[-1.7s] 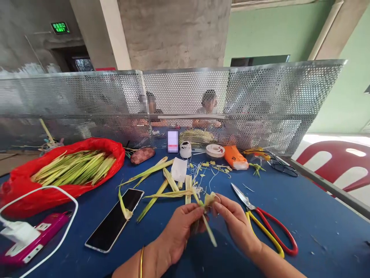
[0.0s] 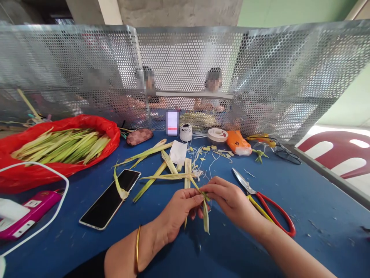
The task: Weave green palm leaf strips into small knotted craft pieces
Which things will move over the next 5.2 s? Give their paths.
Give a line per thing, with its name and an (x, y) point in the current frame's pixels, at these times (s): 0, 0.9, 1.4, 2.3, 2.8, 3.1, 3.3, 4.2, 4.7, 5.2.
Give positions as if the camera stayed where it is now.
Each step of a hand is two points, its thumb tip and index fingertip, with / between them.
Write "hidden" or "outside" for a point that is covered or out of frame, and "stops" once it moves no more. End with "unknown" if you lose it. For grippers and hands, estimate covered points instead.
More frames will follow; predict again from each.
small knotted palm leaf piece: (205, 198) (202, 196) (199, 194) (194, 195) (192, 199) (193, 199) (193, 197) stops
scissors with red and yellow handles: (258, 198) (258, 198) (258, 198) (258, 198) (258, 198) (256, 199) (265, 198) (235, 246) (230, 238) (232, 241)
left hand: (208, 195)/(207, 203) (208, 199)/(208, 200) (203, 192)/(204, 196) (200, 191)/(197, 195) (196, 196)/(195, 202) (196, 195)/(195, 200) (196, 192)/(195, 198) stops
right hand: (209, 191)/(197, 192) (206, 199)/(198, 192) (205, 197)/(202, 198) (198, 211)/(199, 201) (223, 186)/(221, 189) (272, 217)/(261, 198) (261, 211)/(257, 194) (238, 230)/(233, 277) (223, 226)/(222, 249) (215, 229)/(218, 241)

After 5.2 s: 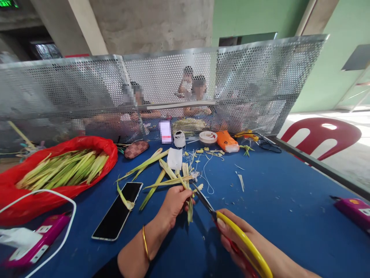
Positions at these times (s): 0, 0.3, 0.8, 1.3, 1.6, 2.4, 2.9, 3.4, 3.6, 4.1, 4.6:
small knotted palm leaf piece: (191, 195) (191, 195) (191, 195) (196, 195) (197, 197) (200, 203) (200, 203) (198, 190) (193, 186) (184, 183) (184, 186)
scissors with red and yellow handles: (223, 221) (221, 220) (220, 222) (228, 192) (234, 207) (230, 211) (231, 212) (234, 199) (235, 201) (227, 206) (223, 210)
left hand: (194, 191)/(193, 196) (195, 191)/(194, 197) (196, 189)/(196, 194) (200, 186)/(203, 191) (200, 190)/(202, 196) (202, 193)/(205, 197) (202, 193)/(204, 200) (203, 191)/(202, 194) (196, 185)/(193, 184) (185, 178)/(184, 180) (191, 183)/(189, 184)
right hand: (211, 216)/(216, 227) (209, 219)/(215, 226) (208, 222)/(214, 228) (225, 199)/(218, 188) (237, 227)/(221, 205) (228, 223)/(219, 212) (227, 226)/(221, 215) (234, 214)/(221, 192) (232, 220)/(222, 193) (234, 227)/(219, 198) (224, 230)/(216, 202)

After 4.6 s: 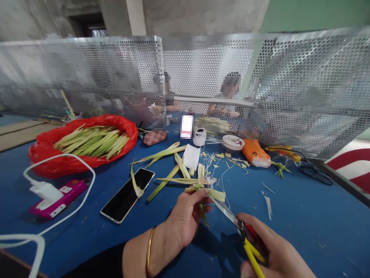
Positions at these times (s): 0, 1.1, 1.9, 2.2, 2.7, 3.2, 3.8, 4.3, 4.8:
small knotted palm leaf piece: (200, 190) (200, 190) (200, 189) (199, 189) (200, 189) (208, 192) (211, 195) (219, 199) (219, 199)
scissors with red and yellow handles: (245, 235) (247, 237) (247, 236) (248, 237) (249, 237) (254, 215) (281, 230) stops
left hand: (209, 188)/(206, 189) (212, 192)/(209, 188) (212, 192)/(208, 189) (211, 192)/(208, 188) (211, 191)/(208, 188) (215, 192)/(216, 187) (223, 202)/(213, 193) (213, 194)/(208, 198) (214, 195)/(211, 198)
right hand: (240, 259)/(233, 220) (240, 249)/(235, 220) (239, 251)/(234, 220) (240, 250)/(235, 221) (241, 246)/(238, 221) (258, 217)/(254, 206) (214, 192)/(214, 198) (216, 195)/(221, 205) (218, 194)/(221, 204)

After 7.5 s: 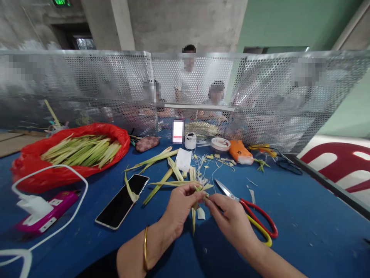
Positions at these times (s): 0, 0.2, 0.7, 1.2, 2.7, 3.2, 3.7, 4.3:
small knotted palm leaf piece: (204, 195) (204, 194) (202, 192) (205, 193) hidden (261, 163) stops
wide pale green palm leaf: (160, 157) (160, 157) (160, 157) (160, 157) (160, 157) (160, 157) (155, 159) (170, 163)
left hand: (209, 193)/(205, 191) (209, 193)/(206, 190) (203, 184)/(207, 190) (206, 188)/(205, 196) (207, 199)/(209, 201) (170, 164)/(172, 168) (147, 159)/(151, 162) (168, 163)/(170, 163)

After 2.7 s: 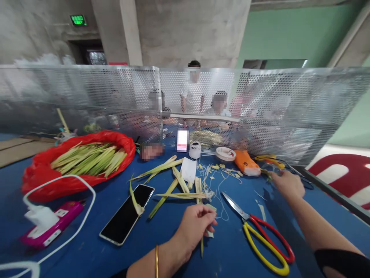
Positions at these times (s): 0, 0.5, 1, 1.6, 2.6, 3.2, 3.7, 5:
scissors with red and yellow handles: (252, 225) (252, 225) (252, 225) (249, 224) (256, 207) (256, 210) stops
wide pale green palm leaf: (164, 167) (164, 167) (161, 168) (176, 172) (198, 178) (206, 187) (206, 188) (202, 186)
left hand: (216, 214)/(217, 216) (177, 175)/(178, 179) (154, 169)/(157, 172) (174, 172)/(175, 173) (201, 176)/(205, 186) (217, 185)/(214, 192) (216, 188)/(211, 196) (210, 186)/(208, 190)

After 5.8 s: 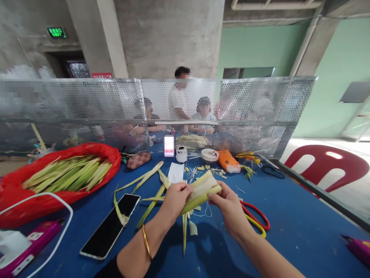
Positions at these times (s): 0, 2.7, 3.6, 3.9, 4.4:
wide pale green palm leaf: (194, 197) (149, 182) (180, 206) (195, 217) (199, 220)
white tissue: (176, 172) (174, 174) (212, 176) (202, 179) (202, 192)
left hand: (193, 185)/(190, 197) (159, 171)/(158, 167) unknown
right hand: (207, 192)/(208, 185) (175, 179)/(177, 176) (218, 187)/(218, 190) (201, 194)/(194, 180) (208, 193)/(197, 185)

